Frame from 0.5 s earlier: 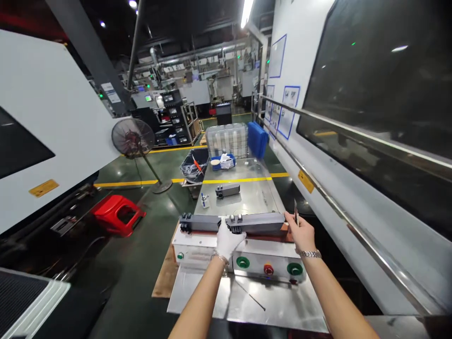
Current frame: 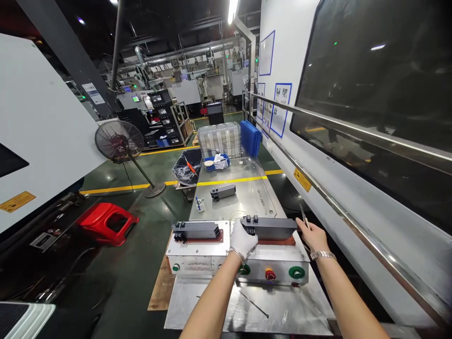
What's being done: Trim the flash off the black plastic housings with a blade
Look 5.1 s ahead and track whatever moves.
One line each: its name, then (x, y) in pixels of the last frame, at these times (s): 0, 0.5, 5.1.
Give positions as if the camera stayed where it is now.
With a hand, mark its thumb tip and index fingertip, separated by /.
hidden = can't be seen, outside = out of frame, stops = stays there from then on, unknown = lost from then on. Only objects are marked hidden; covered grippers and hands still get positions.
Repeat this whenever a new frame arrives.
thin metal trimming blade: (301, 225) (306, 234) hidden
left hand: (254, 236)/(247, 222) (238, 235)/(237, 238) unknown

